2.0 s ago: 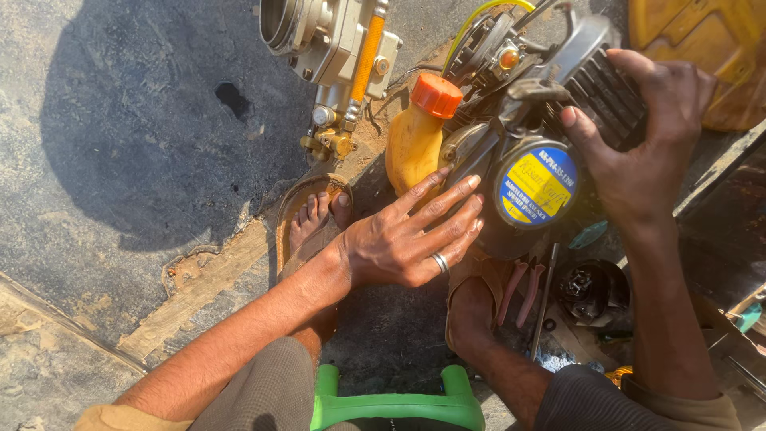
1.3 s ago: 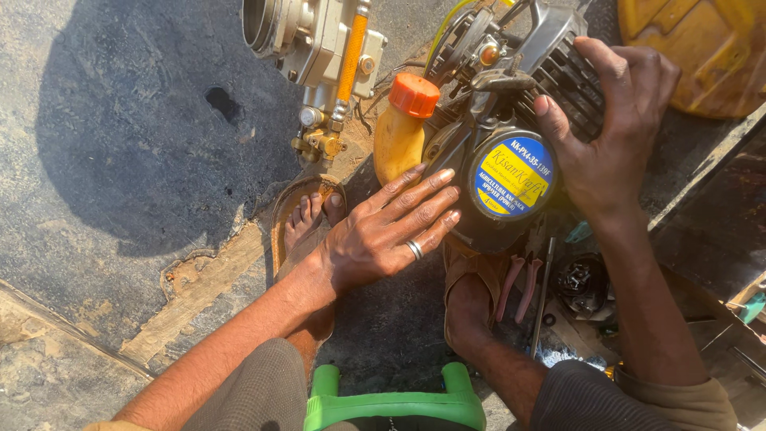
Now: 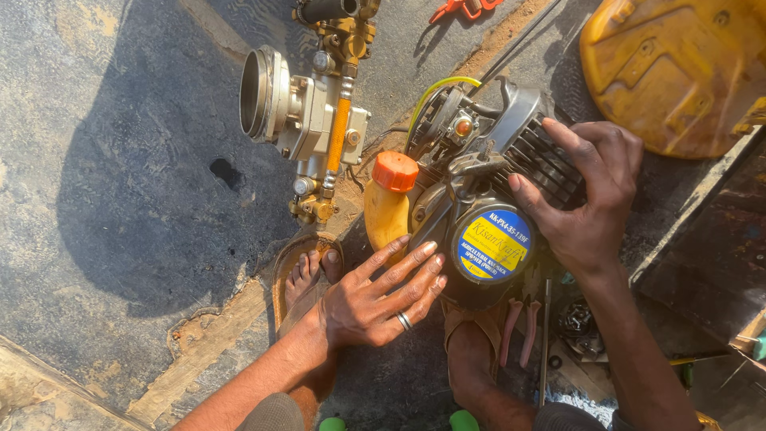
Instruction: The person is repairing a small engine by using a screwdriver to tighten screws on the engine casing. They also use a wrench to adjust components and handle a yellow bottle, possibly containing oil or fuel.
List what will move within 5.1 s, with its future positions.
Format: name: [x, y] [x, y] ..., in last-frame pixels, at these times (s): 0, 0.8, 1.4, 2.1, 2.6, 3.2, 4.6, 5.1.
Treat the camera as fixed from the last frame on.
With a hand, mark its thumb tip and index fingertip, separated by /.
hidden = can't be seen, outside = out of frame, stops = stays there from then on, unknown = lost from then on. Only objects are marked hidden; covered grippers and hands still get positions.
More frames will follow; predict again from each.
small engine with black casing and yellow fuel tank: [488, 186] [489, 184] [492, 180] [493, 184] [493, 180] [496, 189] [475, 204] [472, 191]
left hand: [427, 302]/[443, 282] [426, 298]/[435, 282] [428, 295]/[435, 283] [428, 291]/[431, 283] [430, 292]/[433, 281] [418, 292]/[431, 257] [450, 272]/[454, 233] [415, 228]/[401, 164]
right hand: [512, 180]/[548, 134] [507, 176]/[543, 126] [513, 176]/[548, 126] [514, 179]/[556, 127] [514, 176]/[552, 121] [514, 178]/[547, 128] [492, 248]/[482, 224] [391, 235]/[386, 201]

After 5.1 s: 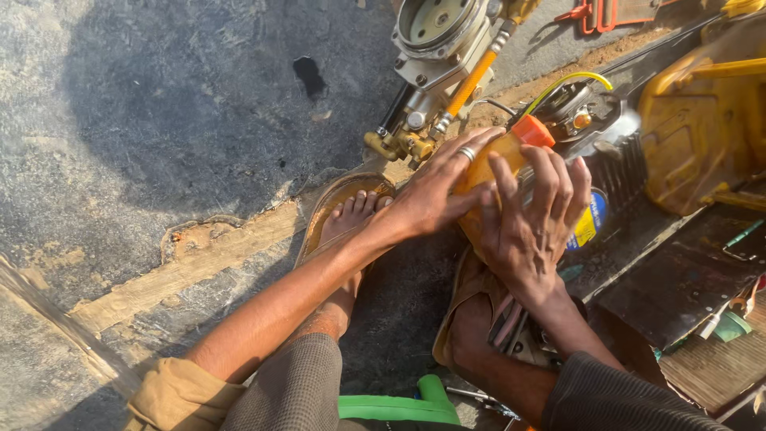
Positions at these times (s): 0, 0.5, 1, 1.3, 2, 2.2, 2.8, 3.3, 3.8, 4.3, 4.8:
small engine with black casing and yellow fuel tank: [565, 174] [562, 179] [567, 184] [584, 178] [576, 180] [579, 178] [578, 178] [584, 182] [584, 183] [579, 181] [579, 178]
left hand: [494, 192]/[496, 131] [510, 243]/[496, 127] [510, 243]/[493, 127] [513, 238]/[497, 124] [507, 243]/[484, 127] [514, 240]/[489, 125] [521, 239]/[495, 126] [525, 242]/[512, 126] [525, 245]/[512, 128] [522, 239]/[502, 126] [516, 236]/[506, 119]
right hand: [489, 187]/[501, 154] [592, 200]/[582, 164] [610, 227]/[627, 214] [642, 219]/[657, 205] [637, 221]/[645, 205] [643, 217]/[651, 203] [630, 211]/[643, 196] [631, 216]/[644, 202] [632, 215]/[640, 201] [632, 219]/[643, 201] [619, 214]/[636, 197]

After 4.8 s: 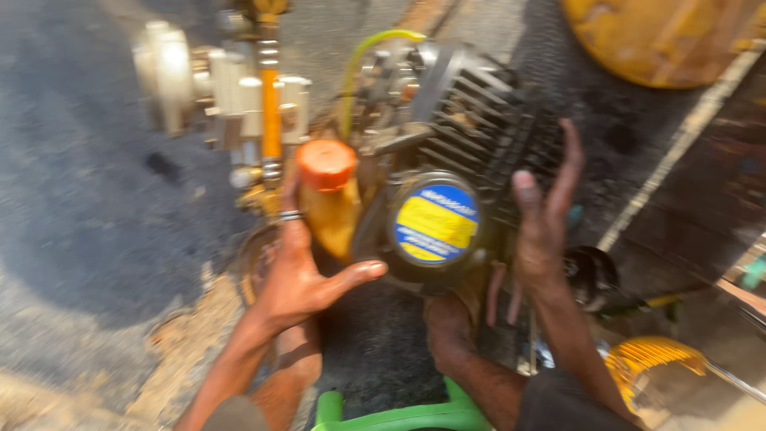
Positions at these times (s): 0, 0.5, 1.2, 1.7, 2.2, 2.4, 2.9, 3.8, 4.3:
small engine with black casing and yellow fuel tank: [443, 162] [438, 166] [427, 163] [435, 167] stops
small silver screw: hidden hidden hidden [580, 288] [459, 286] [442, 282] [439, 278] hidden hidden
left hand: [383, 270]/[301, 156] [373, 266]/[314, 161] [362, 268]/[320, 167] [376, 269]/[326, 167] [379, 274]/[304, 162] [377, 276]/[304, 164] [380, 274]/[309, 163] [377, 272]/[314, 159] [375, 274]/[307, 162]
right hand: [520, 177]/[564, 125] [645, 277]/[639, 266] [568, 284]/[573, 277] [580, 292]/[588, 280] [477, 300]/[472, 281] [456, 296]/[454, 276] [451, 296]/[443, 277] [557, 296]/[562, 285] [557, 289]/[558, 272]

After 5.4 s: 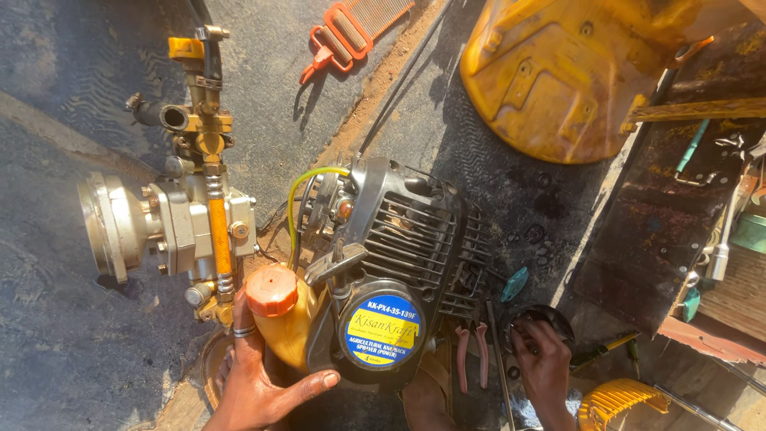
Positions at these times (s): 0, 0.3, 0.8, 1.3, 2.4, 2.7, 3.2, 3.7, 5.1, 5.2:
small engine with black casing and yellow fuel tank: [383, 271] [384, 275] [384, 275] [382, 273] [392, 271] [396, 269] [401, 260] [386, 273] [367, 282] [368, 284]
small silver screw: hidden hidden hidden hidden hidden hidden hidden [528, 281] [318, 369] [318, 372]
right hand: [514, 334]/[516, 321] [528, 331]/[530, 321] [477, 266]/[485, 240] [469, 269]/[482, 237] [478, 267]/[486, 242] [478, 267]/[486, 244] [482, 261]/[493, 242] [518, 282]/[541, 258] [356, 413]/[321, 375] [351, 408]/[319, 376]

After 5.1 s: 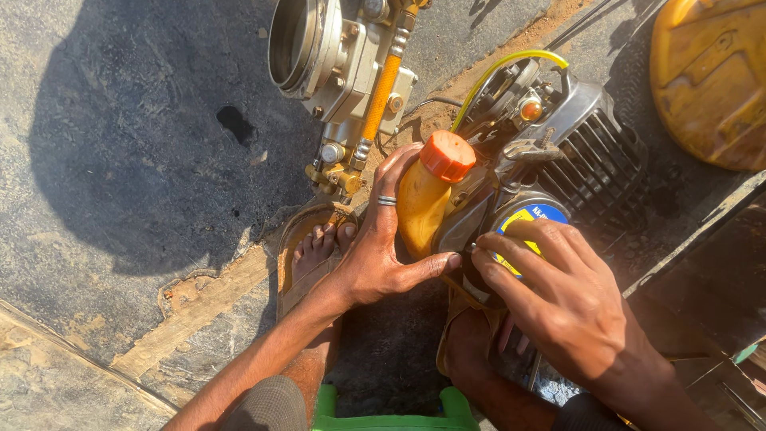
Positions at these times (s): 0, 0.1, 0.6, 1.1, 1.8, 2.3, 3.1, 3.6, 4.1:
left hand: [457, 261]/[413, 147] [457, 261]/[413, 148] [457, 263]/[412, 151] [458, 265]/[415, 148] [456, 259]/[417, 142] [451, 259]/[414, 139] [439, 250]/[407, 148] [413, 224]/[388, 148] [415, 221]/[392, 152]
right hand: [500, 300]/[479, 252] [493, 295]/[472, 254] [470, 275]/[461, 244] [476, 277]/[465, 248] [459, 249]/[466, 228] [630, 324]/[633, 318] [583, 334]/[588, 320] [572, 330]/[580, 325] [604, 332]/[607, 327]

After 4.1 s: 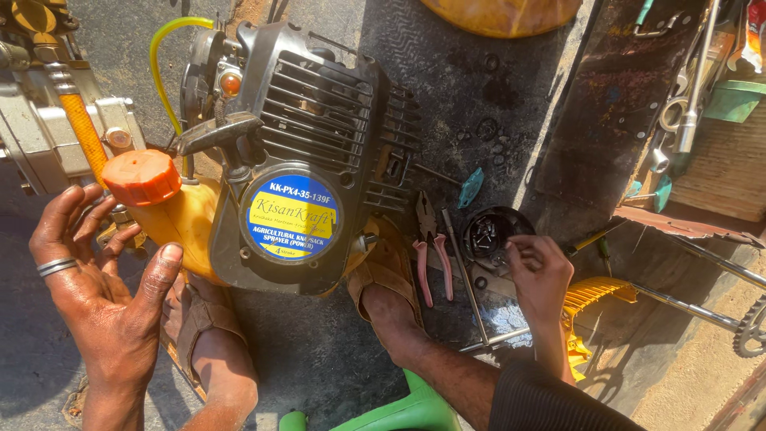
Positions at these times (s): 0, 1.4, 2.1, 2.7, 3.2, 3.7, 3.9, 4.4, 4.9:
small silver screw: [509, 244] hidden [378, 148] [360, 165] [349, 169] hidden hidden hidden hidden
left hand: [181, 251]/[81, 202] [320, 205]/[354, 120] [292, 50]/outside [313, 37]/outside [298, 49]/outside [297, 47]/outside [312, 35]/outside [304, 42]/outside [314, 38]/outside
right hand: [509, 246]/[510, 239] [388, 198]/[384, 157] [397, 169]/[388, 147] [377, 183]/[373, 160] [370, 192]/[361, 162] [362, 193]/[346, 166] [362, 196]/[347, 166] [363, 206]/[354, 177] [356, 199]/[351, 177]

